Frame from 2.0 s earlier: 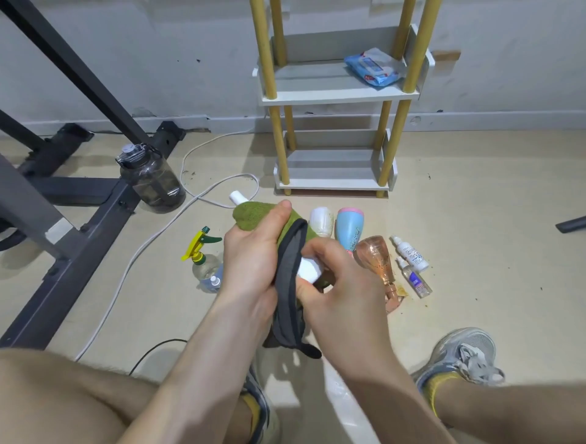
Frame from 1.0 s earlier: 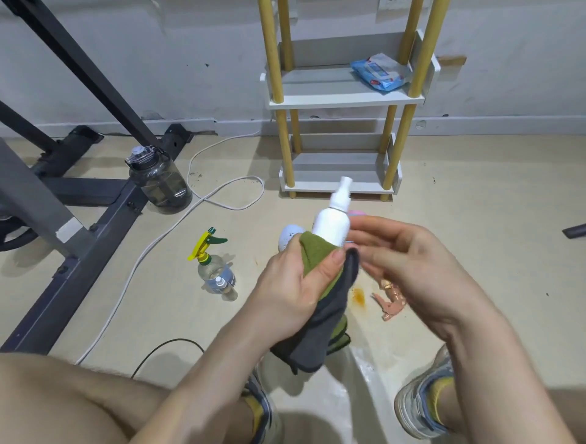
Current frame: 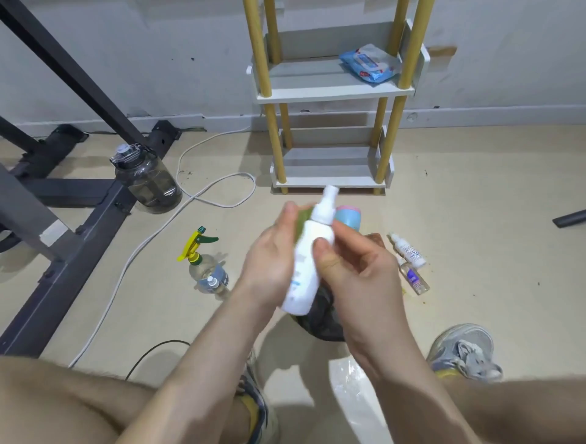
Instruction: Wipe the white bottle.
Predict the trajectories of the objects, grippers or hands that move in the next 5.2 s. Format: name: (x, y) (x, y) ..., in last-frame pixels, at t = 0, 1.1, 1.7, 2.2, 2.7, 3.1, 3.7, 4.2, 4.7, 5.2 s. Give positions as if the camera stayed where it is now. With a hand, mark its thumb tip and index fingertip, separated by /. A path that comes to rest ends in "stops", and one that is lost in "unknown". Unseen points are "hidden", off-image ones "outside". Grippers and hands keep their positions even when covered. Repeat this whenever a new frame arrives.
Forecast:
small white spray bottle: (309, 256) (323, 276) (327, 227) (306, 235) (319, 234) (332, 245) (273, 239) hidden hidden hidden
green and grey cloth: (316, 307) (336, 282) (352, 246) (323, 226) (341, 213) (319, 312) (286, 248) (257, 286) (279, 299) (323, 299)
left hand: (297, 201)/(323, 218) (319, 207)/(325, 227) (333, 237)/(327, 236) (320, 245)/(305, 219) (326, 248)/(323, 237) (328, 240)/(325, 226) (261, 243)/(256, 229) (244, 258)/(249, 272) (236, 269)/(232, 272) (229, 273)/(229, 270)
right hand: (315, 242)/(311, 219) (303, 258)/(295, 236) (354, 218)/(341, 202) (319, 222)/(300, 229) (340, 215)/(312, 224) (318, 252)/(317, 232) (283, 221)/(284, 211) (261, 270)/(252, 264) (288, 285)/(274, 271) (331, 272)/(323, 277)

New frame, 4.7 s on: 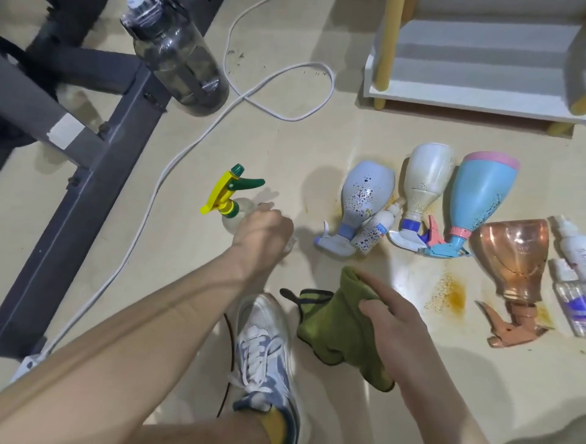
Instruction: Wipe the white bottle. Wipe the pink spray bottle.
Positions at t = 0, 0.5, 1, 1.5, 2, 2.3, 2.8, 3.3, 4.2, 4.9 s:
green and grey cloth: (346, 325) (427, 355) (585, 439) outside (559, 396) (527, 384) (516, 360) (454, 355) (448, 358) outside
pink trigger spray bottle: (516, 267) (516, 267) (516, 267) (509, 257) (536, 251) (510, 247) (545, 250) (424, 307) (378, 281) (407, 345)
left hand: (285, 234)/(279, 234) (273, 237)/(274, 230) (497, 323)/(503, 326) (531, 333)/(504, 324) (514, 316)/(501, 300) (457, 294)/(430, 280) (485, 289)/(473, 290) (453, 283)/(429, 300) (396, 294)/(395, 283) (442, 376)/(450, 388)
right hand: (364, 300)/(345, 274) (454, 304)/(436, 313) outside outside outside (561, 384)/(556, 343) (526, 339)/(547, 305) (478, 349)/(486, 302) (399, 318)/(412, 278) (503, 383)/(504, 364)

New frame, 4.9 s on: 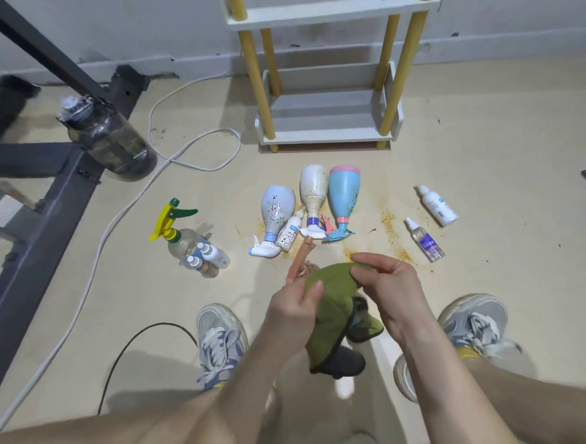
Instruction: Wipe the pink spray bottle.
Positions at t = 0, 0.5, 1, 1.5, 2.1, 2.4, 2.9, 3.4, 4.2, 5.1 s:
green and grey cloth: (336, 316) (301, 269) (298, 276) (298, 277) (312, 274) (298, 295) (292, 285) (341, 253) (342, 264) (328, 325)
pink trigger spray bottle: (305, 275) (305, 262) (305, 250) (306, 239) (293, 255) (302, 268) (318, 225) (331, 198) (338, 187) (329, 200)
left hand: (318, 276)/(329, 286) (317, 255)/(307, 233) (284, 251)/(301, 248) (287, 246)/(298, 233) (300, 276)/(295, 271) (305, 309)/(302, 303) (277, 255)/(283, 247) (373, 234)/(326, 154) (386, 137)/(362, 153) (340, 199)/(331, 205)
right hand: (352, 272)/(350, 261) (318, 270)/(302, 255) (300, 258)/(302, 250) (319, 258)/(315, 249) (300, 262)/(294, 266) (310, 285)/(312, 285) (326, 219)/(322, 230) (349, 94)/(325, 124) (365, 196)/(392, 122) (333, 238)/(353, 180)

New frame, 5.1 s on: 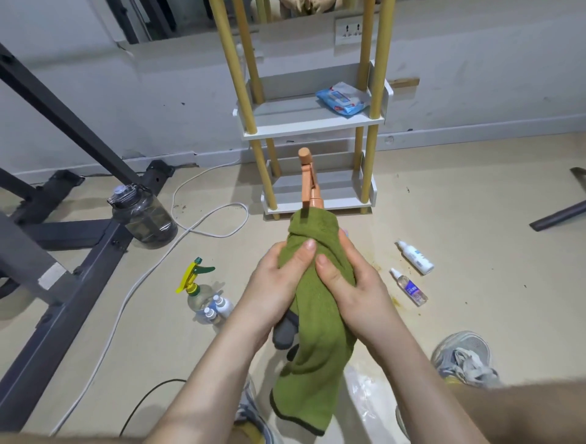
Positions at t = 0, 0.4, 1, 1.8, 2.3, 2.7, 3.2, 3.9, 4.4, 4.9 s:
green and grey cloth: (316, 316) (338, 283) (317, 312) (333, 303) (329, 297) (334, 312) (333, 311) (342, 294) (378, 309) (365, 296)
pink trigger spray bottle: (314, 243) (338, 255) (302, 257) (302, 272) (299, 266) (295, 277) (299, 274) (310, 285) (292, 294) (290, 286)
left hand: (317, 237)/(315, 245) (354, 284)/(338, 234) (314, 274)/(308, 268) (334, 323)/(356, 295) (311, 317)/(301, 275) (327, 321)/(309, 266) (326, 311)/(307, 256) (323, 318)/(312, 263) (292, 308)/(308, 276) (299, 310)/(302, 270)
right hand: (314, 258)/(323, 226) (347, 258)/(329, 250) (324, 246)/(333, 225) (353, 262)/(308, 272) (324, 265)/(321, 246) (309, 261)/(307, 242) (310, 258)/(308, 252) (344, 228)/(346, 262) (391, 237)/(372, 239) (380, 246)/(369, 258)

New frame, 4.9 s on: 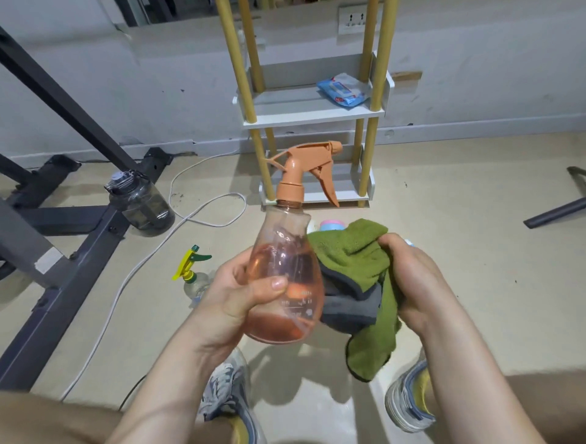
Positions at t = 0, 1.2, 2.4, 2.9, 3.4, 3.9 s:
green and grey cloth: (359, 284) (343, 262) (307, 248) (316, 290) (323, 295) (292, 297)
pink trigger spray bottle: (285, 270) (287, 295) (268, 316) (258, 338) (258, 352) (243, 334)
left hand: (293, 292)/(297, 256) (289, 305)/(303, 278) (257, 208)/(277, 235) (260, 225)/(271, 268) (283, 242)/(282, 278) (262, 228)/(263, 268)
right hand: (375, 236)/(364, 247) (325, 198)/(324, 224) (293, 218)/(311, 190) (291, 241)/(282, 219) (289, 233)/(307, 260) (300, 244)/(281, 227)

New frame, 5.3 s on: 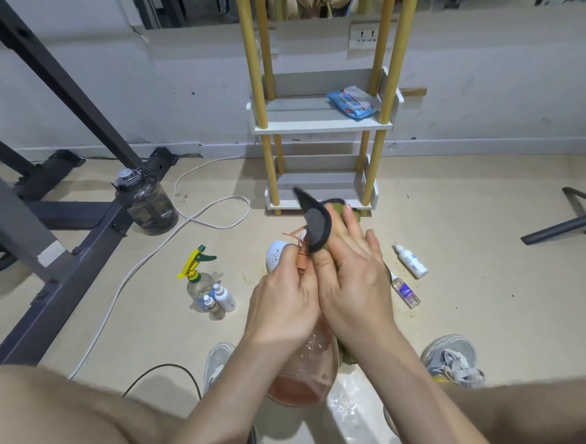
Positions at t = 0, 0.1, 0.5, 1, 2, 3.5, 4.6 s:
green and grey cloth: (320, 233) (333, 272) (323, 275) (362, 255) (316, 313) (299, 308) (323, 318)
pink trigger spray bottle: (307, 343) (311, 341) (302, 339) (292, 315) (290, 260) (284, 250) (299, 270)
left hand: (312, 257)/(305, 274) (320, 252)/(314, 269) (311, 250)/(304, 261) (288, 235)/(286, 242) (281, 193)/(288, 207) (281, 219)/(300, 243) (306, 226)/(299, 212)
right hand: (320, 241)/(307, 215) (333, 223)/(318, 208) (324, 232)/(312, 204) (393, 195)/(381, 191) (298, 281)/(286, 256) (290, 255)/(310, 284) (309, 231)/(283, 221)

